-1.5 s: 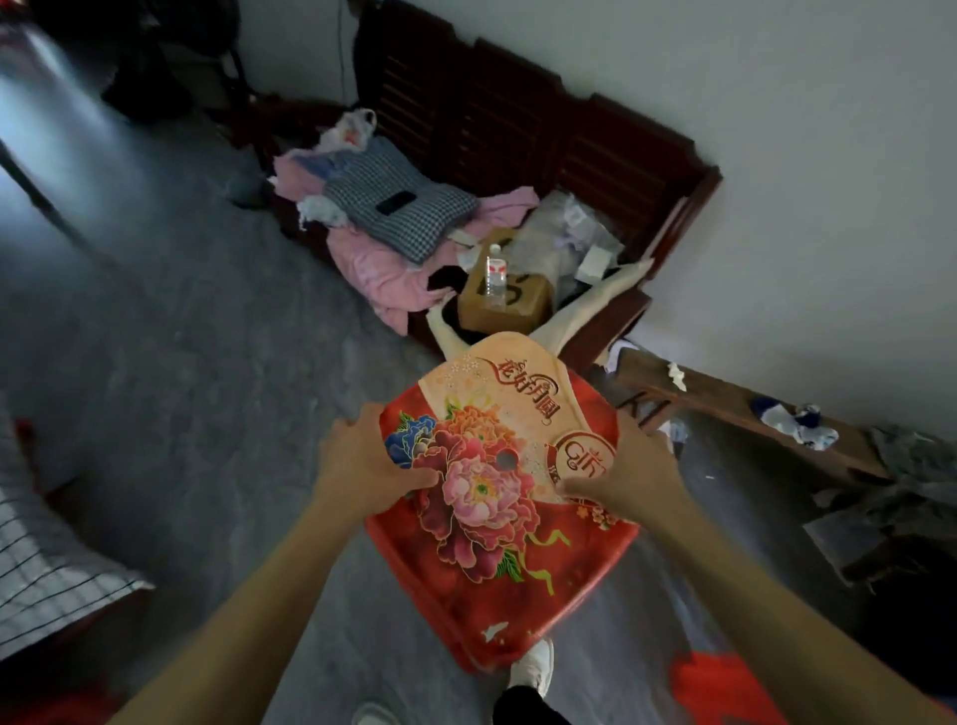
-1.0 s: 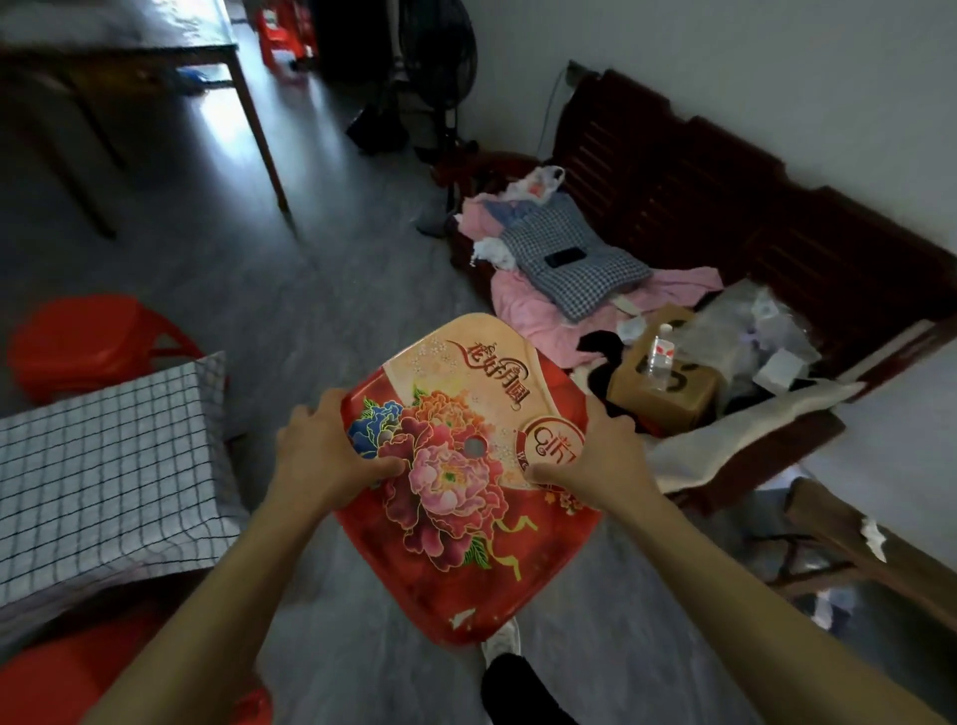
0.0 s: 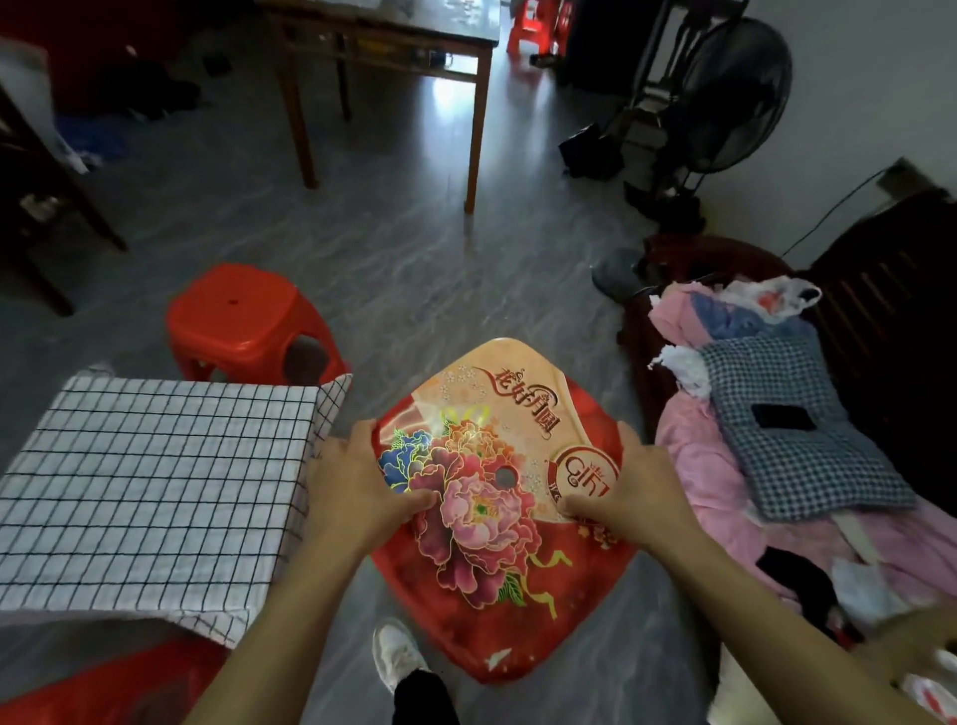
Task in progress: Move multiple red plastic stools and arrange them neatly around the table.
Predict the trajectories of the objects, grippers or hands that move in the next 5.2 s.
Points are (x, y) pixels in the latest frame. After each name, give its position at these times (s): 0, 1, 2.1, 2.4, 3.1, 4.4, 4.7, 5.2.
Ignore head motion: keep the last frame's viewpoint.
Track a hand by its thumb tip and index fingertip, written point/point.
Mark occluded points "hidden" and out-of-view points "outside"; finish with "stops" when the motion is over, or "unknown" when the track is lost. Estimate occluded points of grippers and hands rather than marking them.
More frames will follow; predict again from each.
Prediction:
red stool with floral printed seat: (501, 501) (418, 455) (410, 454) (413, 441) (462, 571) hidden hidden hidden
left hand: (440, 497)/(384, 437) (382, 456)/(348, 428) (392, 456)/(358, 436) (372, 457)/(331, 454) outside unknown
right hand: (550, 508)/(602, 438) (443, 451)/(465, 412) (434, 479)/(451, 418) (443, 446)/(443, 395) outside/(171, 685) unknown

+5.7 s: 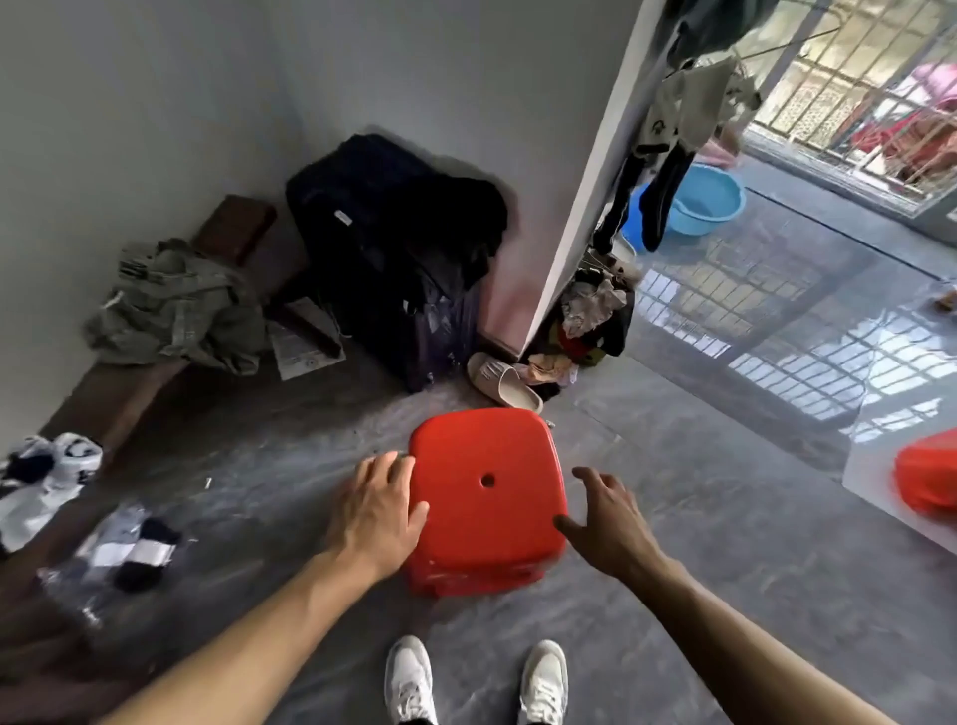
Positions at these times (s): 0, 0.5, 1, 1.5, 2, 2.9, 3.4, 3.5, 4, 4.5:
plain red plastic stool: (486, 496) (488, 497) (489, 497) (580, 497) (837, 611) outside hidden hidden hidden hidden
left hand: (426, 509)/(408, 466) (452, 494)/(429, 449) (472, 513)/(441, 447) (583, 516)/(549, 421) (941, 677)/(921, 486) unknown
right hand: (550, 518)/(575, 466) (510, 501)/(542, 444) (519, 507)/(551, 447) (641, 527)/(692, 460) outside unknown

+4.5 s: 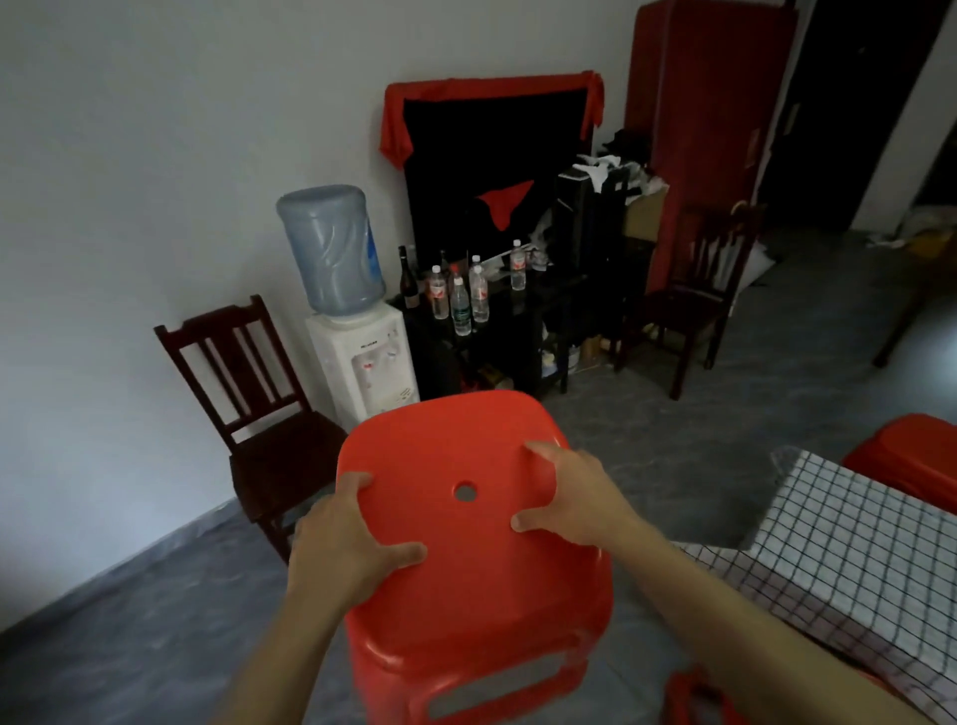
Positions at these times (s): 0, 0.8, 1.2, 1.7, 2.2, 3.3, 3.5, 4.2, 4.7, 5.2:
plain red plastic stool: (471, 531) (493, 347) (570, 332) (639, 302) (669, 313) (694, 426) (695, 432) (694, 432) (692, 433) (674, 428)
left hand: (432, 550)/(371, 471) (464, 344)/(454, 310) (546, 324)/(538, 295) (617, 299)/(606, 277) (648, 314)/(644, 296) (670, 429)/(669, 409) (670, 434)/(670, 414) (671, 430)/(671, 409) (666, 430)/(669, 403) (647, 431)/(648, 404)
right hand: (508, 524)/(529, 436) (516, 351)/(557, 310) (590, 332)/(631, 308) (654, 306)/(693, 289) (679, 321)/(715, 308) (702, 432)/(730, 424) (701, 441)/(732, 432) (699, 442)/(736, 428) (695, 450)/(740, 451) (679, 444)/(723, 439)

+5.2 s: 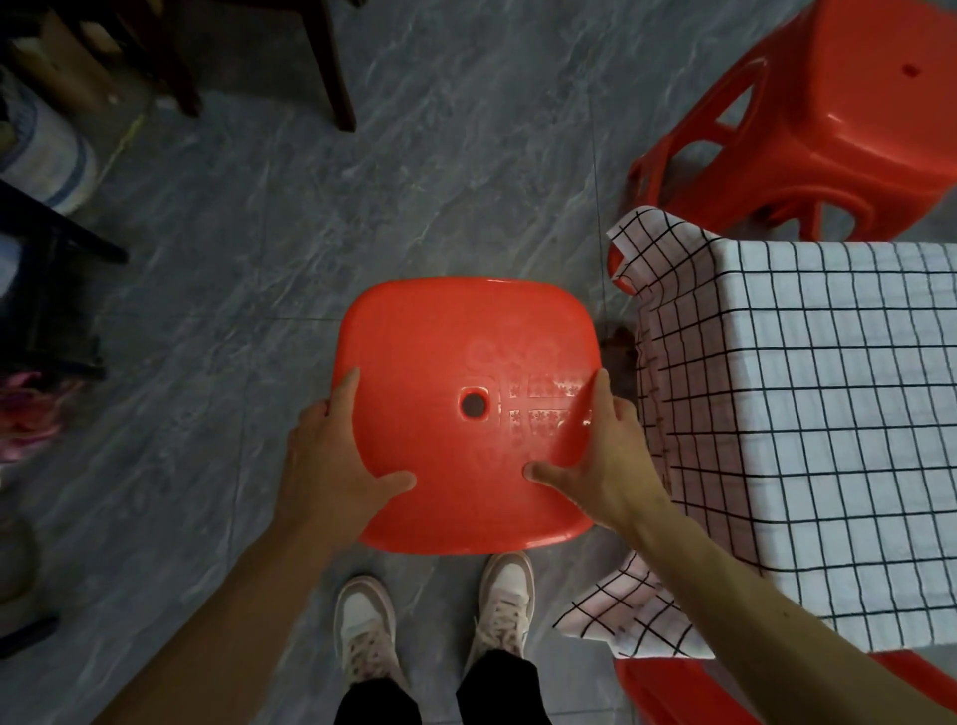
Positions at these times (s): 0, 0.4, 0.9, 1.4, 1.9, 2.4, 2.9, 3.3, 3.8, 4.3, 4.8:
plain red plastic stool: (473, 413) (446, 422) (428, 419) (388, 422) (358, 421) (365, 452) stops
left hand: (414, 484)/(351, 365) (393, 490)/(307, 381) (368, 468)/(289, 381) (322, 494)/(242, 397) (288, 490)/(208, 396) (194, 380)/(121, 304) unknown
right hand: (520, 475)/(603, 363) (499, 481)/(577, 372) (469, 488)/(548, 411) (446, 486)/(516, 390) (417, 485)/(491, 392) (449, 388)/(535, 276) unknown

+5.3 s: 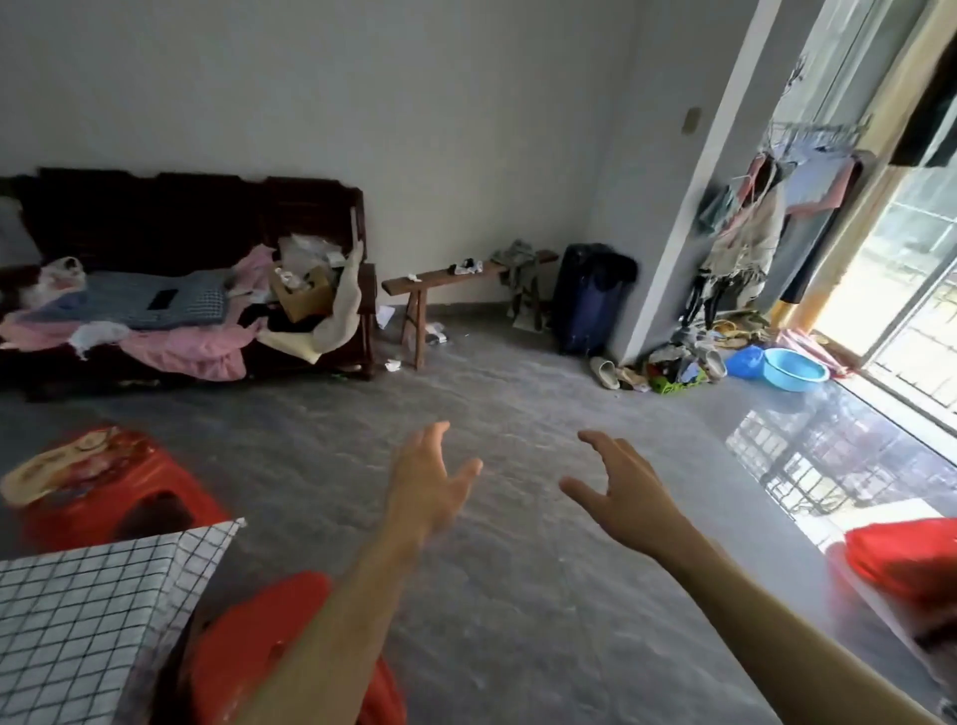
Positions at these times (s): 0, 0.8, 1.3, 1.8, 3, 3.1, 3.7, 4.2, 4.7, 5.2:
plain red plastic stool: (284, 658) (284, 658) (284, 658) (284, 658) (284, 658) (284, 658) (284, 658) (287, 679) (283, 673) (287, 660)
left hand: (476, 462)/(445, 426) (554, 338)/(527, 326) (481, 308)/(456, 306) (378, 314)/(352, 320) (342, 426)/(321, 473) (326, 448)/(304, 500) (308, 613)/(288, 657) (308, 661)/outside (307, 660)/outside (301, 642)/(270, 718)
right hand: (560, 478)/(578, 431) (613, 335)/(616, 312) (517, 292)/(514, 272) (402, 285)/(392, 269) (316, 393)/(275, 393) (310, 409)/(272, 410) (285, 541)/(251, 548) (306, 602)/(248, 606) (309, 602)/(257, 593) (306, 598)/(241, 591)

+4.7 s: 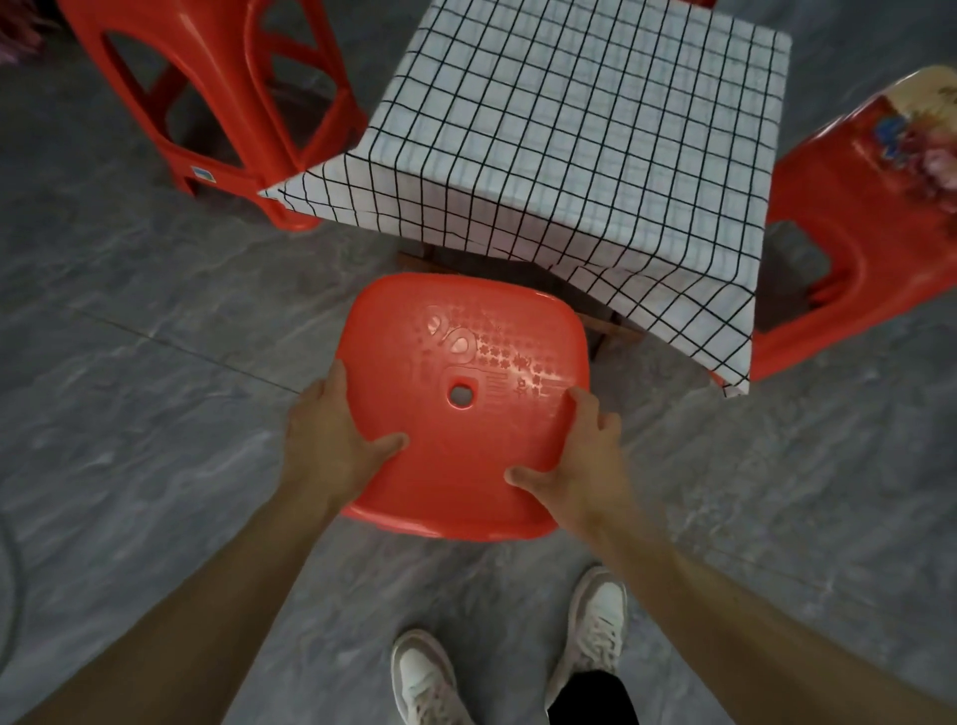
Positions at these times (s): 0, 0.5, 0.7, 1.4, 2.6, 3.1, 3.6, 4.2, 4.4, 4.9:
plain red plastic stool: (462, 404) (480, 410) (480, 410) (485, 432) (451, 564) (403, 676) (379, 681) (368, 679) (364, 700) outside
left hand: (407, 442)/(340, 363) (431, 438)/(355, 366) (434, 438)/(356, 362) (429, 468)/(363, 370) (381, 608)/(343, 497) outside/(290, 602) outside/(267, 603) outside/(255, 613) (298, 718)/(254, 610) outside
right hand: (503, 472)/(570, 383) (516, 467)/(588, 357) (516, 466)/(592, 360) (522, 488)/(600, 388) (488, 635)/(586, 541) outside/(557, 654) outside/(541, 661) outside/(535, 666) outside/(530, 662) outside

